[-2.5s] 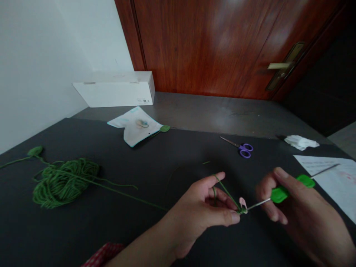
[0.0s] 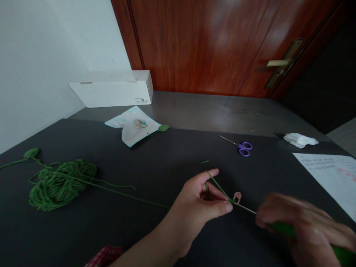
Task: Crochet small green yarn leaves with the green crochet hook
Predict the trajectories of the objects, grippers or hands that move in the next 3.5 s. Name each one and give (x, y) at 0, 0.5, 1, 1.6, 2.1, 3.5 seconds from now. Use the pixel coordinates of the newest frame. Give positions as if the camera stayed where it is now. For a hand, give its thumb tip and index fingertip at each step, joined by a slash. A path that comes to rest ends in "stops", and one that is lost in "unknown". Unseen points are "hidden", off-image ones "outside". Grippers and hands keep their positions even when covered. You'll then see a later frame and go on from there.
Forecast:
green-handled crochet hook: (295, 233) (274, 229) (257, 226) (289, 193) (274, 188) (291, 226)
small green crochet piece with pink stitch marker: (234, 201) (231, 193) (237, 210) (241, 210) (236, 198) (231, 193)
left hand: (240, 209)/(219, 172) (236, 196)/(214, 166) (243, 222)/(228, 181) (249, 223)/(238, 179) (242, 204)/(235, 172) (235, 192)/(212, 159)

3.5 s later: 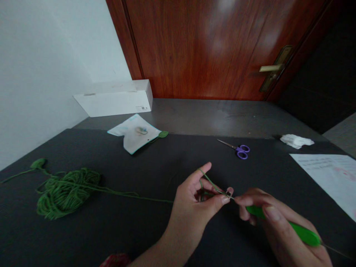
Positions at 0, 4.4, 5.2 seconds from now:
green-handled crochet hook: (281, 224) hidden (298, 208)
small green crochet piece with pink stitch marker: (228, 195) (246, 255) hidden
left hand: (231, 194)/(210, 164) outside/(255, 239) unknown

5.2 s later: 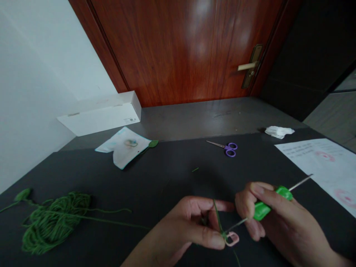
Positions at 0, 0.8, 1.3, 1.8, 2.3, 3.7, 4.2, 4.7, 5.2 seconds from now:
green-handled crochet hook: (270, 204) (250, 241) (216, 211) (244, 195) (247, 196) (251, 201) (251, 200) stops
small green crochet piece with pink stitch marker: hidden (215, 207) (223, 218) (223, 216) stops
right hand: (250, 186)/(250, 224) (238, 238)/(223, 228) (239, 255)/(217, 234) (234, 177)/(229, 204) (239, 177)/(234, 206) (243, 183)/(234, 211) (243, 183)/(237, 214) (243, 180)/(235, 210) (240, 179)/(235, 207)

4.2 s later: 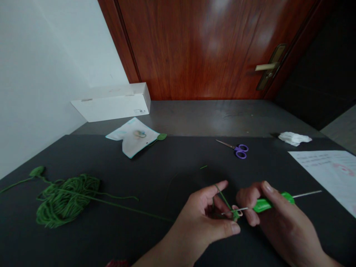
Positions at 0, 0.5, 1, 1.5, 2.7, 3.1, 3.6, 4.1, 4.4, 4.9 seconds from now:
green-handled crochet hook: (271, 202) (271, 200) (269, 199) (269, 196) (272, 192) (277, 193) (286, 196) (283, 195) (286, 196) (299, 217)
small green crochet piece with pink stitch marker: (236, 214) (237, 212) (236, 213) (239, 216) (245, 222) (245, 221) (244, 219) (241, 214) (239, 212) (234, 204)
left hand: (248, 235)/(227, 185) (242, 218)/(235, 192) (244, 225)/(228, 183) (246, 230)/(230, 186) (250, 235)/(234, 192) (249, 235)/(235, 194) (248, 234)/(234, 193) (245, 228)/(231, 189) (244, 225)/(230, 188) (236, 213)/(230, 190)
right hand: (261, 184)/(254, 214) (261, 181)/(253, 210) (257, 180)/(251, 207) (257, 177)/(253, 205) (257, 174)/(262, 206) (261, 174)/(266, 209) (269, 174)/(272, 209) (268, 174)/(268, 204) (272, 175)/(266, 205) (287, 197)/(266, 222)

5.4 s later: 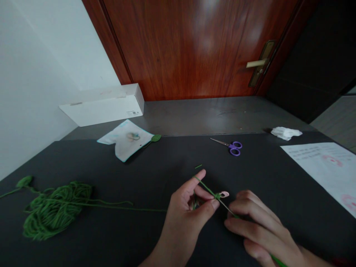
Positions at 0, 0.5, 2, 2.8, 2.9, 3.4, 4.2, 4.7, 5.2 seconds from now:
green-handled crochet hook: (259, 243) (252, 228) (251, 193) (255, 190) (255, 190) (263, 190) (274, 199) (255, 188) (254, 190)
small green crochet piece with pink stitch marker: (219, 196) (228, 209) (222, 198) (221, 194) (221, 194) (221, 193) (224, 199) (227, 195) (221, 192)
left hand: (220, 199)/(208, 173) (231, 218)/(225, 185) (219, 201)/(224, 179) (214, 198)/(227, 192) (213, 197)/(225, 191) (212, 197)/(220, 202) (218, 201)/(221, 207) (221, 195)/(217, 173) (216, 196)/(222, 198)
right hand: (254, 254)/(226, 233) outside/(248, 245) (240, 176)/(239, 191) (246, 173)/(240, 188) (246, 173)/(241, 189) (250, 172)/(242, 191) (252, 179)/(242, 202) (242, 173)/(241, 190) (243, 173)/(236, 186)

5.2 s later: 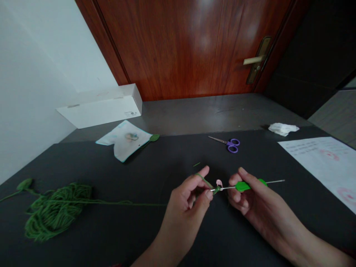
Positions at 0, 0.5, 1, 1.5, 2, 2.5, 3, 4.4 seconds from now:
green-handled crochet hook: (249, 185) (245, 190) (253, 199) (266, 238) (242, 231) (255, 229) (291, 235) (276, 198)
small green crochet piece with pink stitch marker: (217, 188) (213, 193) (217, 192) (219, 196) (221, 197) (225, 208) (226, 212) (230, 223)
left hand: (213, 193)/(218, 194) (214, 197)/(219, 175) (217, 193)/(206, 169) (224, 195)/(210, 171) (220, 193)/(210, 169) (226, 206)/(220, 177) (228, 213)/(226, 210) (232, 224)/(232, 196)
right hand: (238, 169)/(232, 183) (234, 175)/(228, 188) (242, 185)/(225, 192) (245, 230)/(226, 219) (233, 227)/(220, 218) (243, 255)/(223, 226) (296, 245)/(256, 237) (260, 179)/(257, 215)

